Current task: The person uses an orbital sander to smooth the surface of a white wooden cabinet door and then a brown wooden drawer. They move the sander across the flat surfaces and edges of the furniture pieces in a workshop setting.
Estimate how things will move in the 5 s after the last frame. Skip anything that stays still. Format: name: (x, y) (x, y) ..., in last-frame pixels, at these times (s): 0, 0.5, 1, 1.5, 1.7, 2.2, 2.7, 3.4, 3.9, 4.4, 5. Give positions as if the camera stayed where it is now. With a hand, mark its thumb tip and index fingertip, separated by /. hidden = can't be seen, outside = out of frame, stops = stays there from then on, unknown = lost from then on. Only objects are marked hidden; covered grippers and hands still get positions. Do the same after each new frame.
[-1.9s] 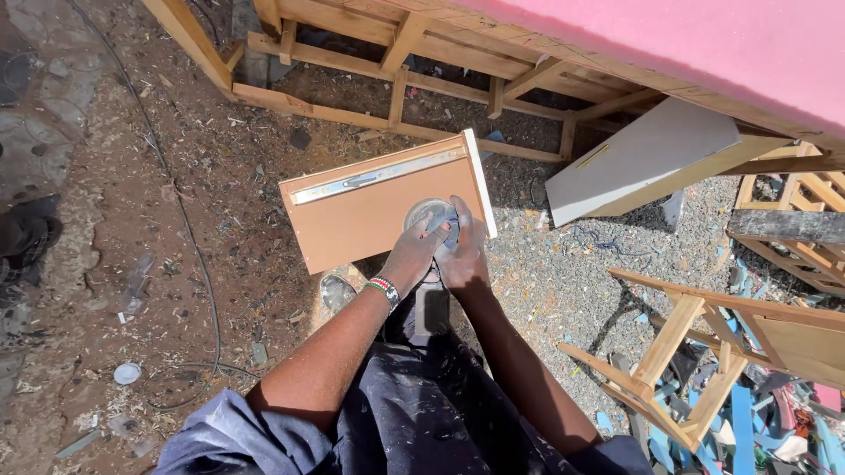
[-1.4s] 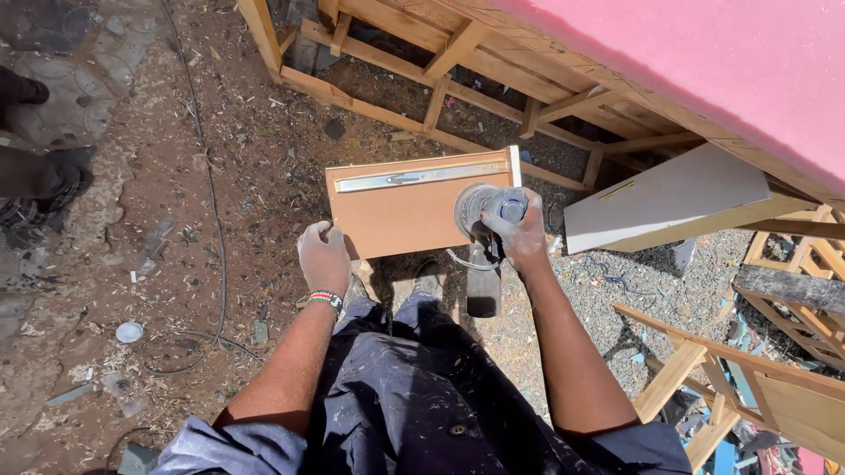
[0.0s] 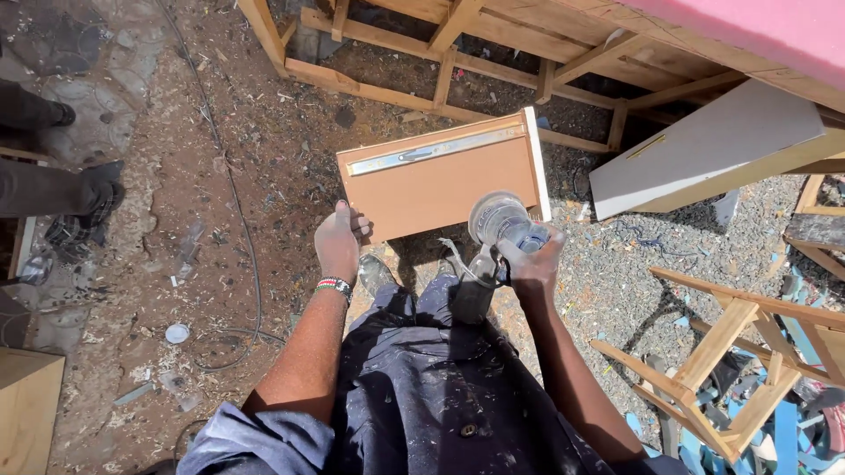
orbital sander: (506, 232) (389, 262) (500, 233) (533, 219) (532, 215) (576, 226) (626, 155) (632, 135) (626, 141) (619, 149) (567, 151)
sander power cord: (456, 256) (456, 256) (456, 256) (456, 256) (456, 256) (456, 256) (456, 256) (456, 256) (456, 256) (456, 256) (540, 271)
left hand: (344, 200)/(360, 212) (263, 195)/(287, 204) (359, 204)/(369, 214) (383, 224)/(405, 240) (401, 221)/(418, 237) (459, 206)/(459, 203) (539, 167)/(527, 158) (530, 152)/(521, 150) (546, 206)/(535, 199) (540, 205)/(533, 204) (538, 178)/(544, 166)
right hand: (497, 242)/(533, 229) (379, 301)/(405, 284) (482, 262)/(524, 241) (531, 231)/(554, 189) (532, 224)/(553, 182) (571, 236)/(605, 194) (631, 182)/(649, 134) (635, 150)/(635, 100) (630, 145)/(620, 95) (623, 153)/(588, 108) (567, 147)/(530, 115)

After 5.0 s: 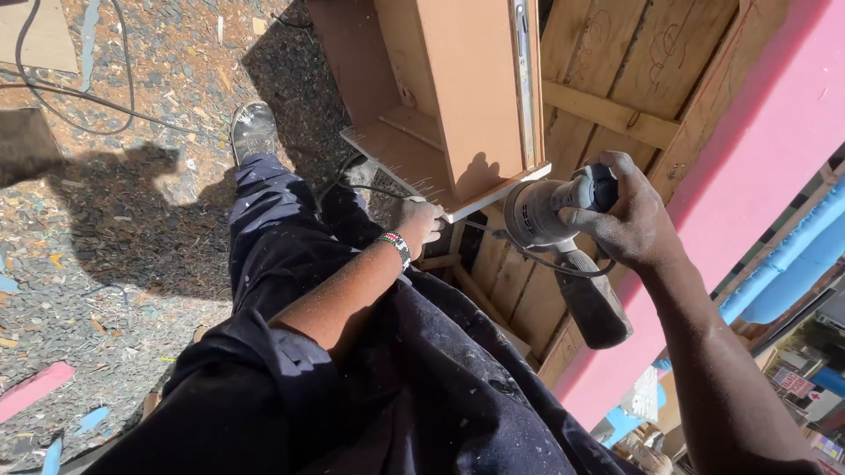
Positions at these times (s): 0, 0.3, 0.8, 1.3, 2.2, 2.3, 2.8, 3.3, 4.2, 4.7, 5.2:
orbital sander: (554, 218) (556, 205) (590, 190) (597, 185) (600, 172) (577, 183) (558, 204) (555, 195) (564, 207) (548, 201) (539, 202)
sander power cord: (475, 226) (484, 227) (506, 225) (544, 278) (530, 340) (510, 342) (460, 330) (340, 303) (506, 318) (500, 331) (495, 332)
left hand: (443, 206)/(447, 210) (443, 217)/(438, 214) (419, 234)/(405, 205) (479, 239)/(478, 240) (479, 272)/(475, 263) (464, 272)/(458, 264) (426, 252)/(437, 235) (444, 237)/(429, 246) (480, 262)/(489, 254) (480, 280)/(490, 275) (472, 280)/(489, 277)
right hand: (566, 216)/(589, 168) (553, 189)/(566, 137) (590, 200)/(643, 149) (605, 201)/(658, 163) (637, 180)/(694, 148) (611, 188)/(655, 154) (565, 194)/(603, 146) (570, 193)/(593, 137) (565, 191)/(573, 145) (551, 176)/(557, 131) (536, 178)/(541, 132)

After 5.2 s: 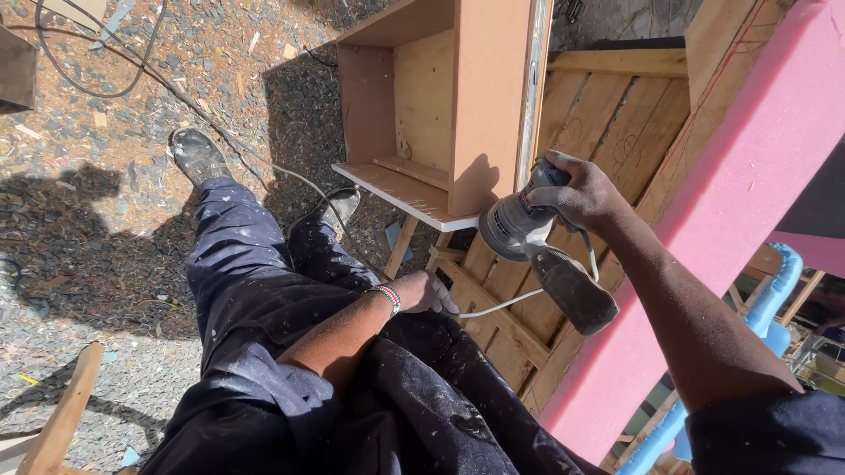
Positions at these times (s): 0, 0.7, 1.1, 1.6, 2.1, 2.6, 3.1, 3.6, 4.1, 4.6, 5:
orbital sander: (526, 222) (508, 220) (497, 221) (511, 221) (497, 222) (508, 236) (549, 230) (495, 242) (552, 247) (525, 287) (538, 280)
sander power cord: (482, 313) (464, 289) (456, 287) (461, 282) (440, 277) (436, 276) (447, 272) (401, 247) (390, 146) (513, 263) (513, 263)
left hand: (439, 310)/(457, 309) (424, 288)/(441, 290) (414, 282)/(429, 286) (425, 280)/(442, 279) (408, 274)/(411, 278) (382, 276)/(396, 285) (383, 267)/(397, 274) (325, 235)/(337, 242) (365, 212)/(371, 212) (428, 175)/(419, 176) (462, 145)/(408, 134)
right hand: (528, 195)/(535, 161) (508, 199)/(513, 166) (501, 197)/(506, 164) (515, 195)/(524, 165) (500, 197)/(508, 165) (513, 238)/(544, 201) (558, 234)/(594, 213) (489, 253)/(523, 228) (559, 247)/(595, 241) (524, 301)/(573, 292) (526, 302)/(575, 289)

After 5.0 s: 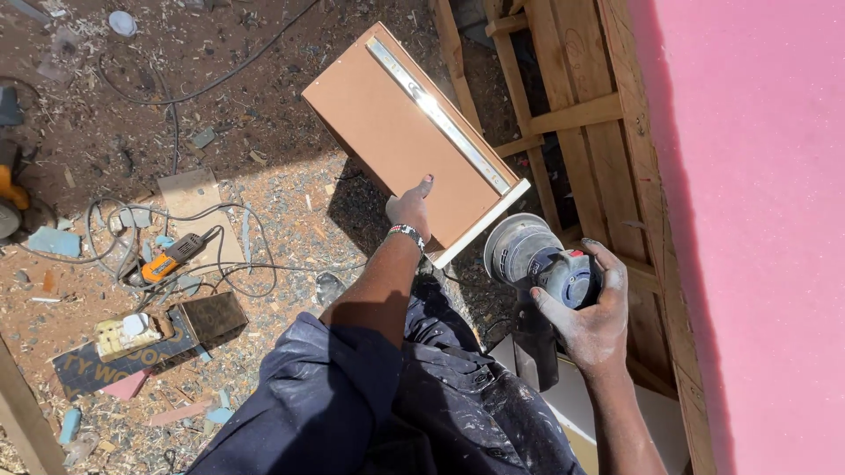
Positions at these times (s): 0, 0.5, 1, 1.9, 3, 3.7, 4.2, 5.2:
orbital sander: (537, 264) (551, 243) (506, 263) (411, 257) (413, 248) (384, 282) (411, 252) (425, 251)
brown wooden drawer with white front: (413, 141) (379, 112) (338, 172) (365, 234) stops
sander power cord: (449, 277) (449, 277) (449, 277) (385, 284) (370, 289) (307, 286) (307, 286) hidden
left hand: (434, 175)/(400, 195) (386, 126)/(354, 140) (394, 237)/(376, 240) (425, 314)/(434, 301) (406, 302)/(415, 310) (355, 295)/(359, 299) (356, 293)/(363, 296) (363, 273)/(361, 272)
right hand: (536, 294)/(590, 246) (555, 271)/(603, 217) (525, 282)/(549, 242) (416, 250)/(426, 225) (393, 247)/(399, 233) (362, 277)/(367, 262) (390, 250)/(397, 234) (426, 262)/(432, 238)

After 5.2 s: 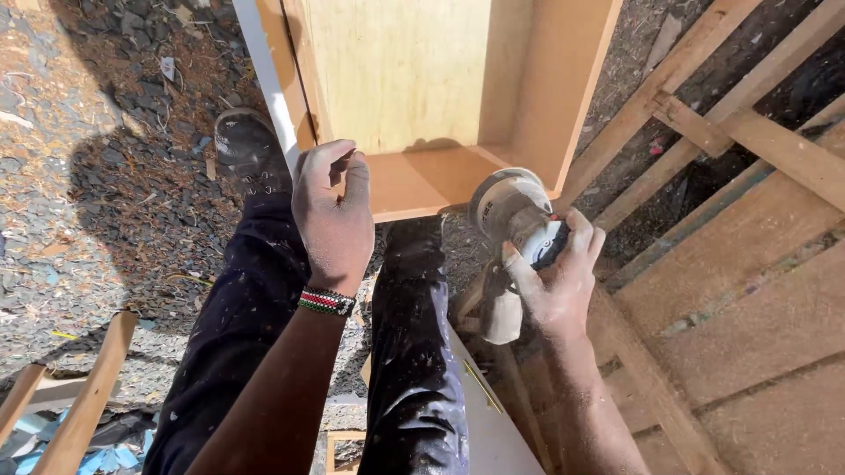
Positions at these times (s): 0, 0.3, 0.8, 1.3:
orbital sander: (518, 224) (397, 193) (515, 174) (417, 184)
left hand: (359, 157)/(352, 150) (409, 161)/(412, 154) (513, 92)/(510, 114) (431, 138)/(422, 101)
right hand: (505, 249)/(554, 215) (383, 207)/(411, 145) (511, 130)/(531, 95) (405, 140)/(409, 121)

